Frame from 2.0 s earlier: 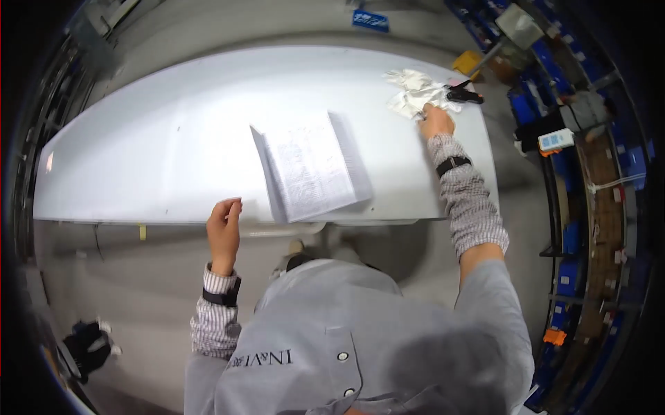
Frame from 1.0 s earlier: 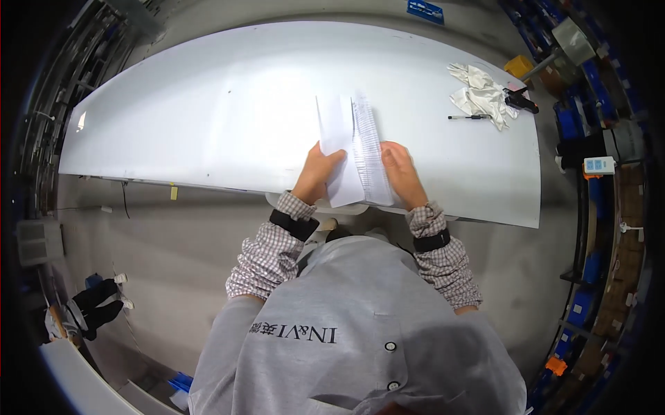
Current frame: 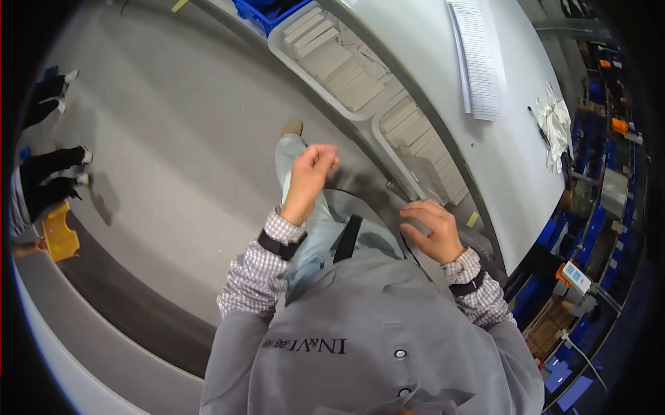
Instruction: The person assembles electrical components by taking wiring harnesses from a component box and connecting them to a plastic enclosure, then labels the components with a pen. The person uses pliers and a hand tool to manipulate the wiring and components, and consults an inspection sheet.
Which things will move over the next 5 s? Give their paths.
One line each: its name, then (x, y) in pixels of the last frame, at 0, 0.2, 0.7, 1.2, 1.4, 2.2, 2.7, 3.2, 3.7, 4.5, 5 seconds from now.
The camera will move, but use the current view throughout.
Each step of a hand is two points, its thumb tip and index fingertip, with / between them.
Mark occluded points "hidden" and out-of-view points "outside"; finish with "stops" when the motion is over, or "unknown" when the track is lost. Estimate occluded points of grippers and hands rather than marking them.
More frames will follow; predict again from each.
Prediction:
small clear plastic parts bag: hidden hidden hidden hidden (473, 79) (385, 156) (355, 135) (518, 117) (522, 147) stops
long white cardboard box: hidden hidden hidden hidden hidden hidden hidden (387, 176) (489, 167) (483, 158) (497, 198)
left hand: (331, 152)/(337, 152) (343, 194)/(346, 194) (316, 170)/(318, 169) (289, 163)/(291, 162) (307, 147)/(310, 145) (368, 148)/(368, 147) (346, 132)/(345, 130) (523, 126)/(533, 100) (477, 208)/(525, 178) (473, 185)/(521, 149) (488, 217)/(534, 191)
right hand: (409, 222)/(408, 213) (388, 143)/(391, 137) (453, 94)/(455, 94) (451, 94)/(453, 90) (464, 83)/(469, 79) (419, 100)/(431, 95) (399, 115)/(409, 108) (397, 181)/(402, 161) (507, 211)/(523, 196) (519, 177)/(510, 163) (525, 212)/(515, 196)

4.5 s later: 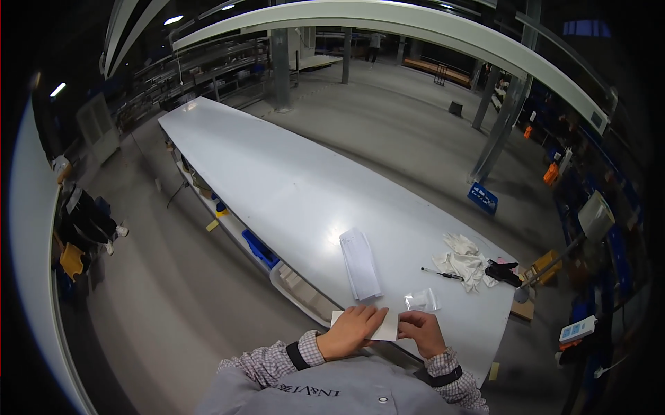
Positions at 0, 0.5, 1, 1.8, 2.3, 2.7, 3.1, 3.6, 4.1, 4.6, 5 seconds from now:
long white cardboard box: (366, 325) (386, 342) (410, 316) (396, 349) (383, 342) (369, 328) (377, 296) (374, 294) (368, 282) (363, 264) (357, 270)
left hand: (371, 342)/(386, 309) (388, 355)/(409, 326) (406, 336)/(420, 299) (405, 363)/(420, 335) (391, 358)/(407, 336) (382, 341)/(380, 323) (375, 308)/(381, 289) (373, 314)/(390, 291) (367, 294)/(380, 286) (368, 284)/(383, 257) (361, 287)/(393, 267)
right hand: (400, 324)/(396, 319) (419, 341)/(414, 336) (431, 319)/(426, 304) (424, 347)/(418, 342) (410, 348)/(404, 344) (406, 336)/(400, 332) (404, 314)/(406, 300) (397, 313)/(395, 309) (381, 305)/(378, 307) (397, 285)/(395, 290) (400, 274)/(397, 277)

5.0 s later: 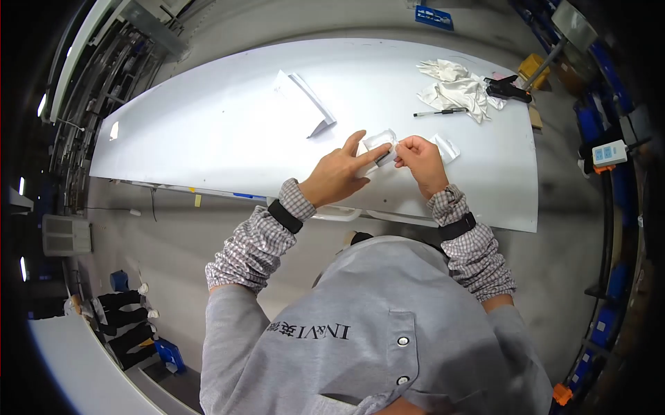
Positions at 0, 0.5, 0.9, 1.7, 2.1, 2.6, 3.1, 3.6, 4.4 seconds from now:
small clear plastic parts bag: (446, 148) (446, 148) (446, 148) (446, 148) (446, 148) (446, 148) (446, 148) (443, 161) (443, 196)
long white cardboard box: (348, 169) (344, 170) (345, 179) (363, 145) (348, 155) stops
white remote control: (382, 157) (387, 165) (390, 171) (471, 157) (421, 176) (435, 230) (471, 216) (485, 171) (485, 171)
white remote back cover: hidden hidden hidden hidden hidden hidden (505, 233) (493, 230) (465, 181)
left hand: (363, 182)/(387, 145) (365, 180)/(377, 160) (366, 191)/(385, 176) (374, 161)/(391, 152) (384, 131)/(417, 136) (440, 186)/(456, 206) (490, 176)/(492, 195) (433, 169)/(427, 149) (420, 196)/(423, 168)
right hand: (398, 146)/(397, 151) (407, 147)/(403, 149) (397, 169)/(396, 166) (488, 169)/(489, 168) (432, 204)/(431, 198) (451, 216)/(456, 196) (522, 210)/(523, 202) (493, 227)/(488, 226) (456, 185)/(455, 176)

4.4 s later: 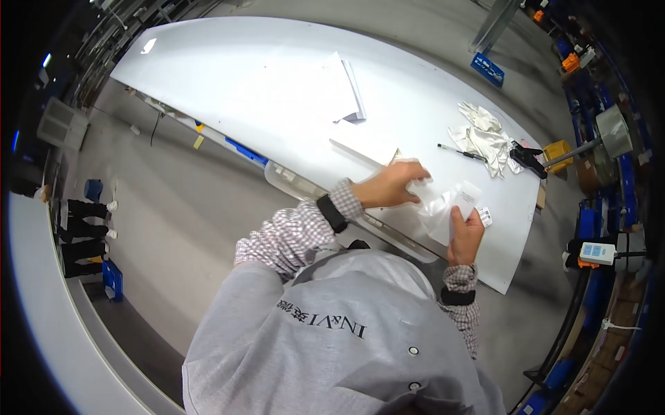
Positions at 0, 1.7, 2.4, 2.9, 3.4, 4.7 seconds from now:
paper inspection sheet: (344, 89) (397, 90) (565, 356) (581, 363) (596, 361) (625, 319)
small clear plastic parts bag: (439, 211) (472, 272) (585, 372) (596, 368) (603, 367) hidden
long white cardboard box: (365, 145) (421, 263) (548, 363) (568, 366) (584, 364) (615, 323)
white remote back cover: (461, 207) (452, 270) (562, 362) (574, 369) (589, 363) (621, 323)
left hand: (415, 204)/(428, 180) (391, 96)/(393, 90) (557, 360)/(557, 351) (571, 366)/(573, 362) (588, 362)/(590, 360) (621, 327)/(621, 319)
right hand: (452, 208)/(454, 200) (456, 267)/(458, 250) (564, 361)/(565, 355) (576, 368)/(578, 368) (589, 363)/(593, 361) unknown

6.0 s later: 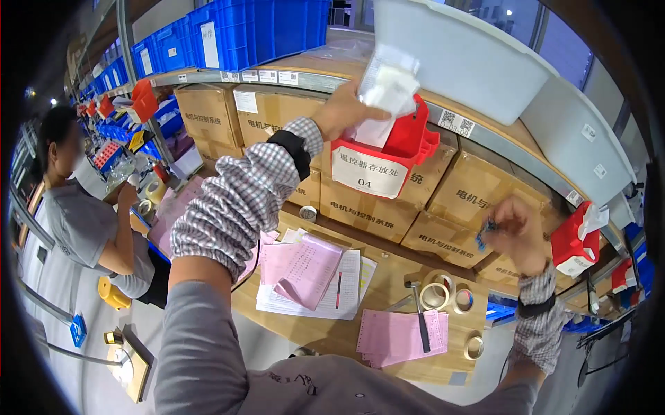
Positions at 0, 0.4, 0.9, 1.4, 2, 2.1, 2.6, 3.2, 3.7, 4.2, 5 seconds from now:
paper inspection sheet: (390, 78) (372, 121) hidden hidden hidden hidden hidden hidden hidden hidden hidden
blue and black batteries: (485, 234) (455, 294) outside hidden hidden hidden hidden hidden hidden hidden hidden
left hand: (390, 117)/(382, 89) (364, 157)/(351, 103) (255, 414)/(246, 410) unknown
right hand: (483, 237)/(498, 222) (455, 292)/(452, 280) outside unknown

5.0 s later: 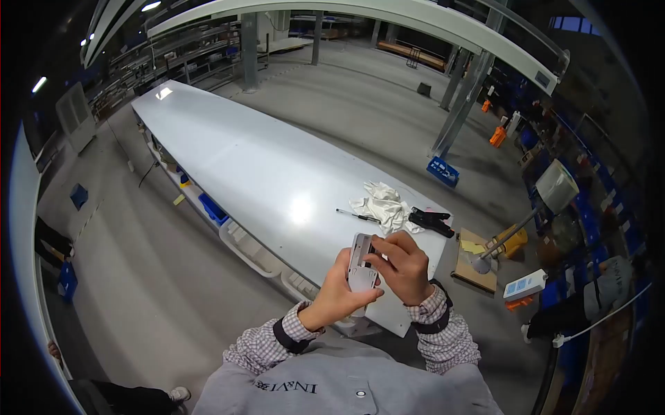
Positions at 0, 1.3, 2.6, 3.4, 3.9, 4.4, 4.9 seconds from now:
white remote control: (363, 270) (356, 263) (408, 268) (448, 289) (472, 297) (482, 316) (484, 321)
white and blue power socket: (525, 285) (525, 285) (525, 285) (525, 285) (519, 269) (518, 323) (518, 322)
white power plug with cord: (560, 340) (560, 340) (560, 340) (560, 340) (560, 340) (554, 350) (546, 341)
left hand: (381, 292)/(370, 257) (369, 278)/(357, 258) (397, 342)/(425, 309) (490, 279)/(488, 271) (501, 278)/(498, 276) (512, 329)/(516, 319) (508, 321)/(509, 316)
right hand: (369, 258)/(376, 241) (375, 263)/(377, 250) (418, 239)/(408, 242) (527, 316)/(527, 314) (567, 337)/(569, 323) (564, 349)/(568, 349) (546, 352)/(555, 347)

